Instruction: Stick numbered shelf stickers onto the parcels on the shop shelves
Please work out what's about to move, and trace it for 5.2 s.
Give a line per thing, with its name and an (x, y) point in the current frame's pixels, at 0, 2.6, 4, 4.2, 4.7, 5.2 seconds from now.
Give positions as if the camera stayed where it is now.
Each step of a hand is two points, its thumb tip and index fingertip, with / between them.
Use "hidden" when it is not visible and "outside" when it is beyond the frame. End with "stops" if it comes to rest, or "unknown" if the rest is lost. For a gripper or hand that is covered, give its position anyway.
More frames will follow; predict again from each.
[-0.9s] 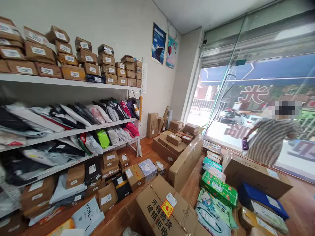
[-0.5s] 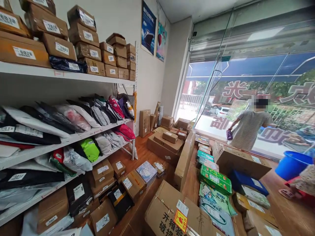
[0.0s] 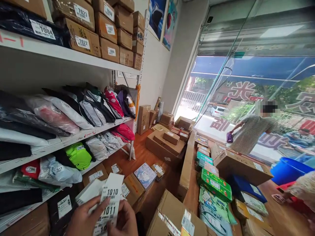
strip of numbered stickers: (104, 211) hidden (130, 84) (131, 83) (129, 80) (129, 78)
white sticker 1010: (111, 193) (130, 61) stops
white sticker 1011: (108, 210) hidden (128, 73) (127, 70) (127, 62) (123, 40)
white sticker 1013: hidden hidden (128, 79) (127, 76) (126, 69) (126, 63)
white sticker 1014: hidden hidden (130, 84) (130, 81) (128, 75) (127, 70)
right hand: (111, 228)/(116, 218) (127, 67)/(125, 65) (131, 71)/(130, 72) (130, 68)/(129, 66) (130, 60)/(129, 60) (124, 41)/(126, 35)

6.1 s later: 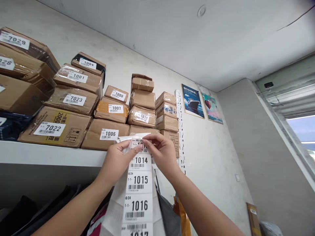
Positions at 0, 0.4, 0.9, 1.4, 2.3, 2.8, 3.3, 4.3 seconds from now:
strip of numbered stickers: (138, 191) (140, 184) (135, 170) (128, 172) outside (137, 173) (129, 155) (120, 174)
white sticker 1013: (139, 146) (136, 135) (143, 95) (142, 100) stops
white sticker 1014: (140, 162) (138, 149) (134, 133) (130, 137) (171, 155) (156, 84) (145, 83) (142, 80)
left hand: (141, 144)/(138, 151) (142, 137)/(137, 146) (134, 137)/(129, 149) (128, 143)/(125, 155) (173, 155)/(164, 170) (140, 139)/(126, 154) (129, 146)/(113, 157) (129, 138)/(129, 142)
right hand: (143, 141)/(143, 141) (142, 131)/(141, 131) (145, 95)/(143, 95) (148, 102)/(148, 99) (177, 149)/(174, 151) (158, 84)/(154, 85) (148, 81)/(146, 79) (136, 140)/(134, 136)

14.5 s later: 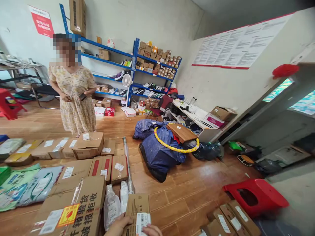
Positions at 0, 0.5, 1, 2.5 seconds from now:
flat cardboard parcel: (137, 215) (166, 170) (142, 112) (99, 75)
left hand: (134, 219)/(133, 214) (161, 175)/(160, 173) (141, 110)/(139, 112) (96, 73)/(96, 73)

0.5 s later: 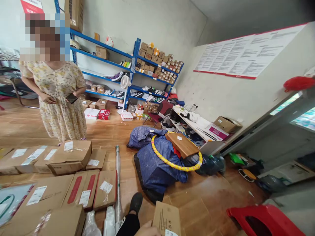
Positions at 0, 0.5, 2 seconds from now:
flat cardboard parcel: (166, 222) (138, 122) (90, 73)
left hand: (159, 233)/(158, 226) (136, 120)/(134, 121) (87, 71)/(87, 70)

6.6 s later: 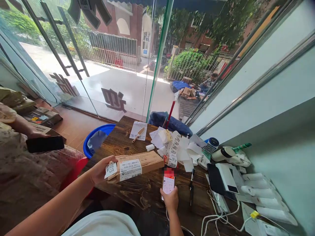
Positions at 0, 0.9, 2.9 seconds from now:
flat cardboard parcel: (135, 166) (133, 164) (122, 159)
smartphone with charging cable: (168, 184) (161, 198) (157, 185)
left hand: (119, 162)/(128, 157) (114, 158)/(125, 153) (107, 156)/(115, 154)
right hand: (161, 186)/(171, 184) (167, 199)/(160, 189) (166, 178)/(156, 175)

